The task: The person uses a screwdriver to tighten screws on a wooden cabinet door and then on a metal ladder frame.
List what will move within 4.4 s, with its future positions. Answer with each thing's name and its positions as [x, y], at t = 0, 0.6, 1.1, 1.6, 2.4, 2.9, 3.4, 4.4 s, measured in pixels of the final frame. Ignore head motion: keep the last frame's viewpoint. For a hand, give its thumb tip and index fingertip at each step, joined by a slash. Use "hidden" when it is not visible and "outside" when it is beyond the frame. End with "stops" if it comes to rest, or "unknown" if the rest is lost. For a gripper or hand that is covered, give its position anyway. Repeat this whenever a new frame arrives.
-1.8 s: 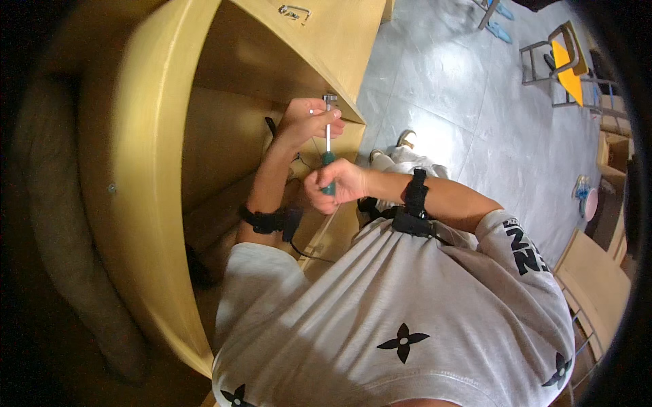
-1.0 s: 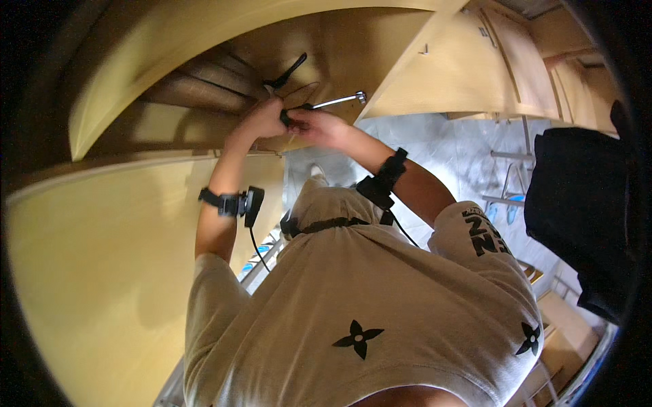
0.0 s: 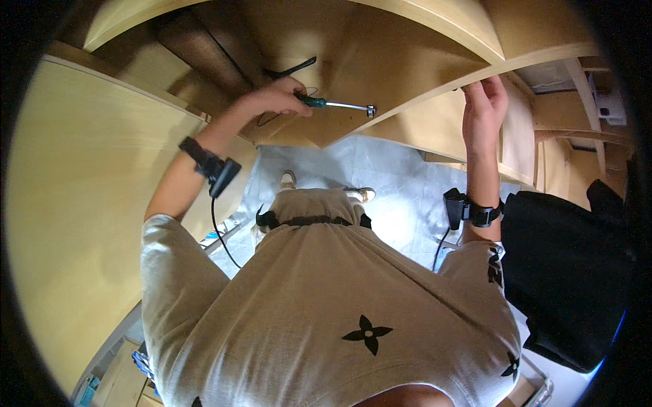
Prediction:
green-handled screwdriver: [328, 103] [324, 101] [329, 96] [319, 107] [328, 96] [319, 104] [316, 107] [315, 99]
left hand: [306, 106]/[303, 100] [300, 109]/[297, 94] [300, 103]/[299, 95] [307, 125]/[294, 122] [311, 104]/[312, 87] [298, 108]/[295, 102] [295, 126]/[287, 123] [295, 113]/[287, 109]
right hand: [471, 71]/[467, 61] [423, 73]/[433, 56] [424, 73]/[425, 67] [419, 76]/[418, 66] [321, 102]/[327, 89] [305, 99]/[314, 93] [301, 122]/[314, 111] [307, 111]/[313, 105]

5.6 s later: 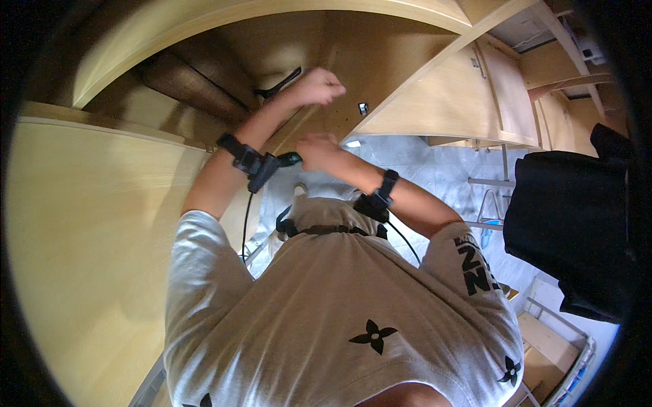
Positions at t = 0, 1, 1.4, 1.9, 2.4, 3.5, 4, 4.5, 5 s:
green-handled screwdriver: [311, 154] [404, 150] [441, 0] hidden hidden [404, 117] [439, 103] [480, 110] [465, 120]
small metal screw: hidden outside hidden hidden hidden [364, 124] [358, 117] [391, 111] hidden
left hand: [345, 88]/[339, 88] [368, 111]/[369, 118] [368, 113]/[361, 108] [369, 107]/[368, 109] [339, 97]/[341, 99] [360, 132]/[361, 126] [348, 127]/[348, 122] [356, 126]/[351, 121] [363, 127]/[356, 124]
right hand: [308, 156]/[304, 152] [387, 165]/[383, 151] [409, 11]/outside outside outside [383, 124]/[396, 118] [427, 96]/[434, 96] [467, 94]/[467, 48] [459, 98]/[455, 79]

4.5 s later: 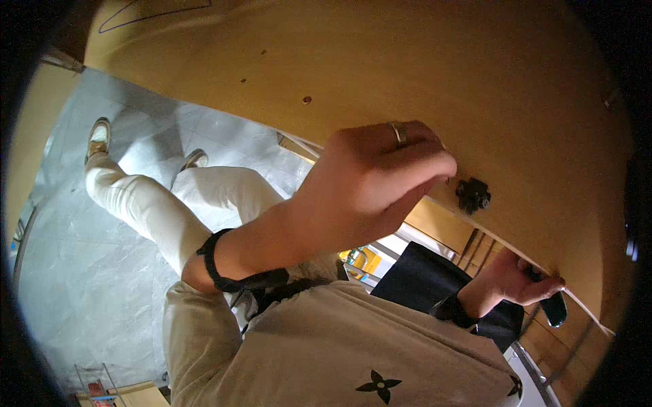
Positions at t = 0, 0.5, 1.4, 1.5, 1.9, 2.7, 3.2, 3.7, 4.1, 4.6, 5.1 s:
green-handled screwdriver: [543, 292] [543, 303] [542, 291] [542, 290] [526, 253] [400, 293] [429, 215] [420, 187] [418, 171] [398, 122] [373, 105]
left hand: [429, 175]/[447, 167] [456, 204]/[462, 194] [446, 201]/[461, 185] [444, 200]/[456, 188] [428, 160]/[439, 152] [398, 99]/[394, 99] [412, 87]/[397, 107] [390, 86]/[386, 106] [396, 90]/[392, 108] [403, 87]/[398, 97] [403, 84]/[394, 97]
right hand: [560, 291]/[572, 248] [562, 297]/[564, 272] [555, 277]/[541, 271] [556, 278]/[540, 267] [533, 231]/[524, 237] [379, 315]/[403, 289] [393, 245]/[460, 169] [391, 199]/[434, 133] [385, 171]/[445, 89] [344, 143]/[379, 86] [313, 125]/[348, 81]

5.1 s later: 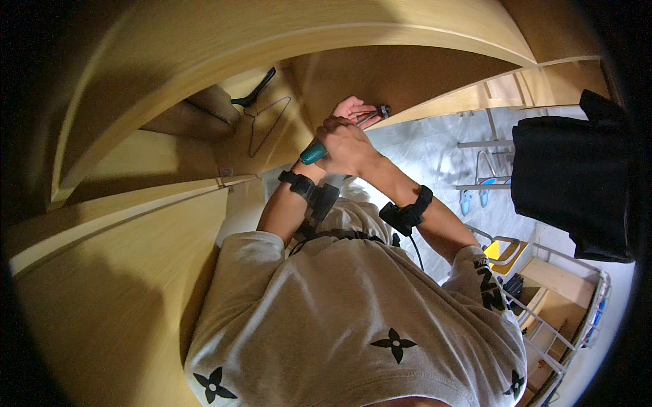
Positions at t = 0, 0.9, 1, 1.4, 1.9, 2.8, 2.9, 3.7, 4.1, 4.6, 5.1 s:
green-handled screwdriver: [338, 137] [337, 135] [338, 136] [334, 137] [330, 126] [331, 127] [331, 126] [329, 126] [334, 125] [331, 128] [325, 124]
left hand: [356, 100]/[362, 104] [357, 101]/[367, 105] [358, 102]/[372, 108] [311, 110]/[327, 112] [306, 133]/[306, 131] [304, 131]/[303, 133] [305, 132]/[302, 132] [306, 128]/[308, 135] [306, 131]/[305, 138] [314, 144]/[308, 135] [309, 131]/[302, 127]
right hand: [327, 158]/[329, 140] [329, 154]/[326, 138] [332, 157]/[329, 141] [331, 152]/[326, 140] [324, 144]/[322, 134] [321, 140]/[321, 131] [321, 139]/[321, 130] [314, 135]/[313, 123] [319, 140]/[317, 127] [321, 139]/[311, 126] [317, 129]/[320, 124]

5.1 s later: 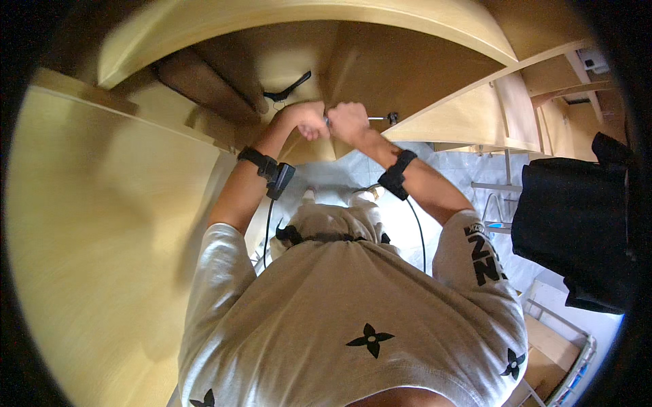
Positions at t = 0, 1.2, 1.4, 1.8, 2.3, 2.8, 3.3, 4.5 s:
left hand: [327, 122]/[322, 118] [323, 125]/[319, 115] [321, 138]/[317, 135] [324, 126]/[317, 118] [324, 126]/[317, 118] [323, 131]/[318, 128] [331, 132]/[318, 127] [332, 121]/[325, 120]
right hand: [335, 123]/[339, 119] [331, 138]/[337, 136] [330, 128]/[330, 124] [337, 144]/[338, 143] [337, 141]/[341, 137] [347, 128]/[347, 120] [387, 127]/[402, 131] [341, 135]/[351, 134]

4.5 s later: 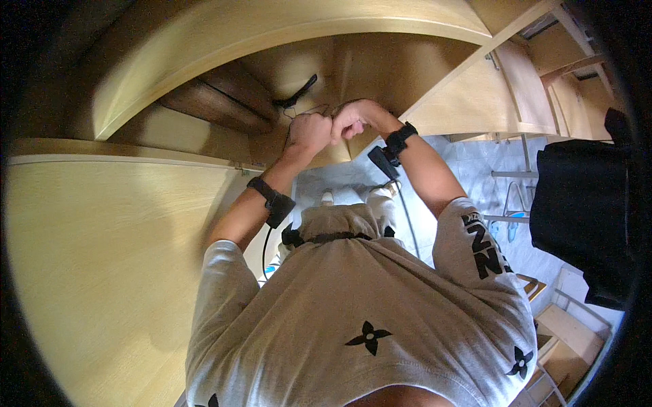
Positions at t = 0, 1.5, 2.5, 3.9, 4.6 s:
green-handled screwdriver: [334, 123] [332, 122] [395, 180] [405, 178] [398, 166]
left hand: [329, 130]/[322, 129] [328, 130]/[312, 123] [377, 117]/[376, 118] [386, 116]/[382, 125] [388, 119]/[383, 125]
right hand: [339, 143]/[349, 140] [323, 142]/[325, 139] [391, 166]/[386, 177] [406, 163]/[397, 175] [399, 152]/[390, 164]

